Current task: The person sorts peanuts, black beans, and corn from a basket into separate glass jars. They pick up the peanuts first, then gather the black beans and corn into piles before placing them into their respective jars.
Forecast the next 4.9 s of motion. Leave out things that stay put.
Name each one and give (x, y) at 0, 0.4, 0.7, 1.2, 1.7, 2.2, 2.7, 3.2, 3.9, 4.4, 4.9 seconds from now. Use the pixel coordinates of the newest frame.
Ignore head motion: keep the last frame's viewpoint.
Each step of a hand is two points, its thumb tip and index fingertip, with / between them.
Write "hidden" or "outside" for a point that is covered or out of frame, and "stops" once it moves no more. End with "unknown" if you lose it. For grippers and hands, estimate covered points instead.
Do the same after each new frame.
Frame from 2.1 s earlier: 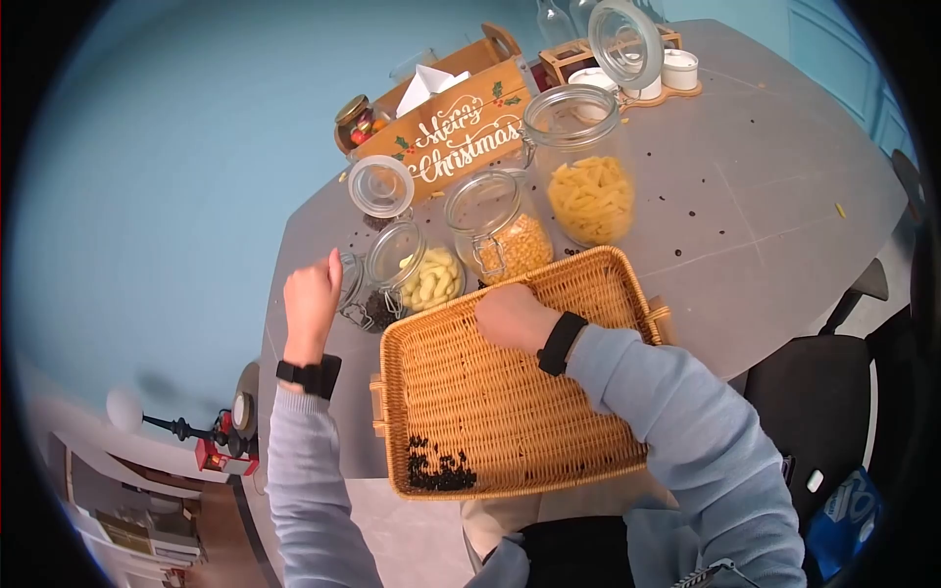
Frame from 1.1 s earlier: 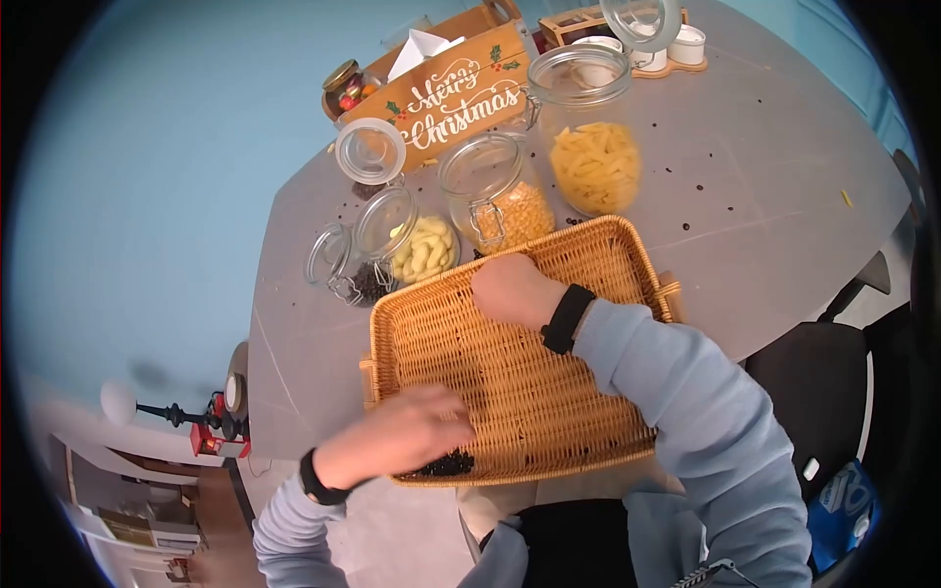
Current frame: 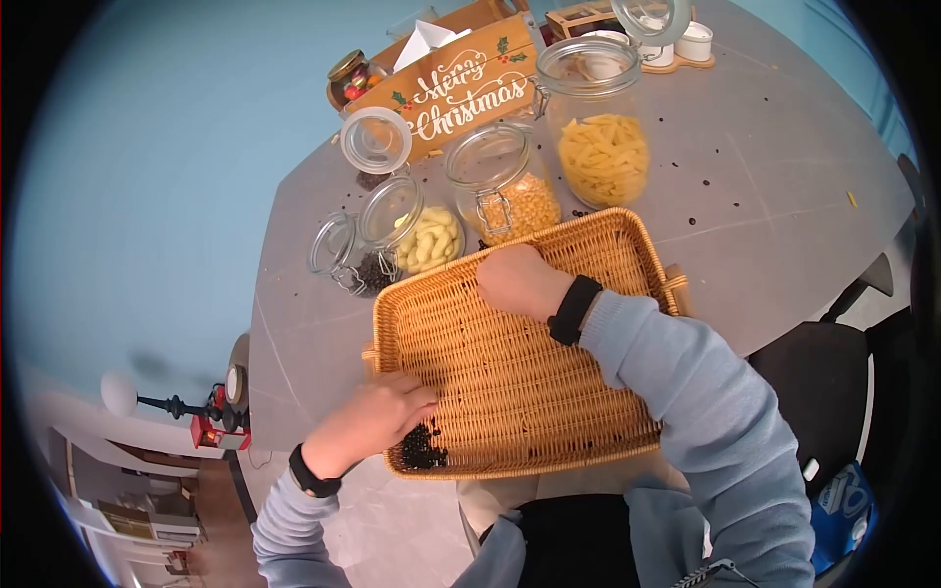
bunch of black beans: (421, 450) (443, 456) (449, 459) (449, 459) (439, 457) (439, 457) (439, 457) (430, 457) (419, 457) (426, 459) (434, 462)
left hand: (436, 421)/(431, 412) (444, 461)/(435, 448) (445, 473)/(438, 459) (445, 461)/(438, 459) (448, 433)/(430, 438) (318, 209)/(314, 244) (332, 215)/(333, 233) (465, 461)/(473, 455) (422, 425)/(419, 417) (445, 460)/(428, 443) (447, 486)/(434, 454)

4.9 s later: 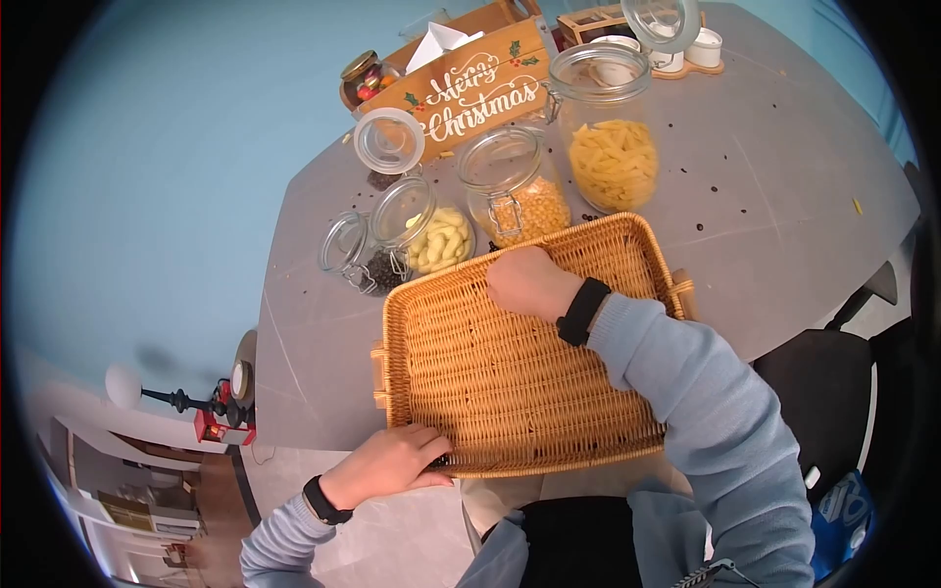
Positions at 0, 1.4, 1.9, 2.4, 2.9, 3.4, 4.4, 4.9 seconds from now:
left hand: (453, 484)/(440, 452) (447, 486)/(437, 465) (441, 475)/(432, 464) (441, 466)/(435, 460) (453, 452)/(429, 461) (403, 344)/(384, 369) (431, 354)/(430, 354) (450, 429)/(446, 424)

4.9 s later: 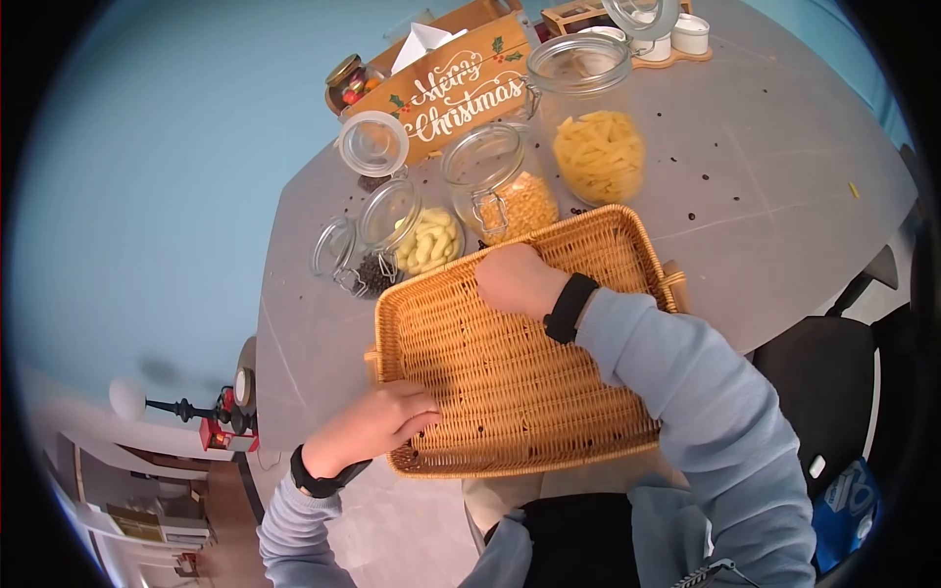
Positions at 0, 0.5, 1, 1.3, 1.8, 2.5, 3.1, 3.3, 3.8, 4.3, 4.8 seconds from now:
left hand: (442, 429)/(439, 424) (437, 426)/(424, 423) (416, 432)/(416, 430) (436, 448)/(434, 445) (446, 452)/(437, 449) (434, 435)/(425, 432) (442, 484)/(429, 464) (444, 486)/(431, 466) (443, 488)/(429, 467) (444, 486)/(433, 466) (447, 484)/(439, 464)

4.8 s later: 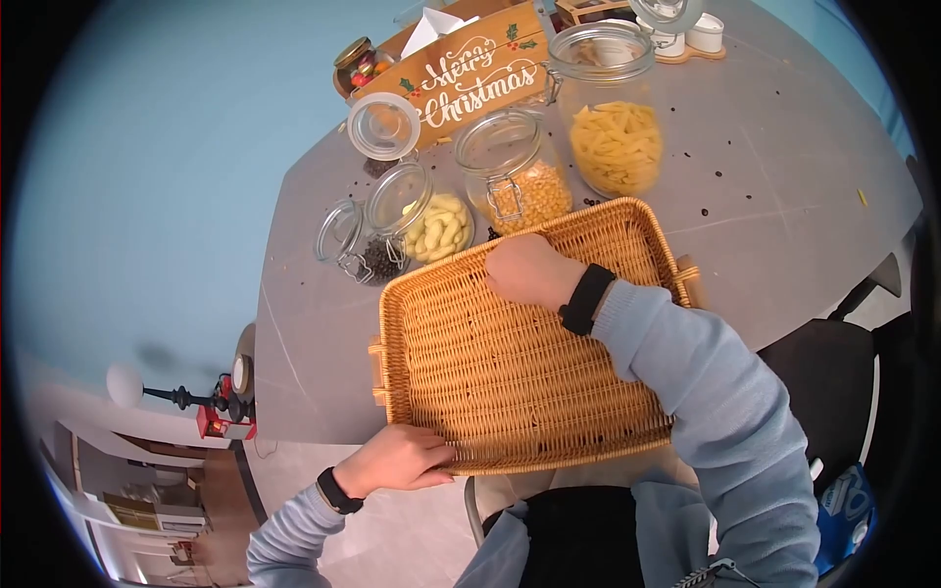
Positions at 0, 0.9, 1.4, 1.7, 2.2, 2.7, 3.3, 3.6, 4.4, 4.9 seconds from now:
left hand: (452, 479)/(444, 458) (327, 262)/(311, 300) (325, 196)/(330, 219) (343, 242)/(349, 259) (454, 444)/(443, 432) (517, 370)/(507, 356) (478, 288)/(475, 281) stops

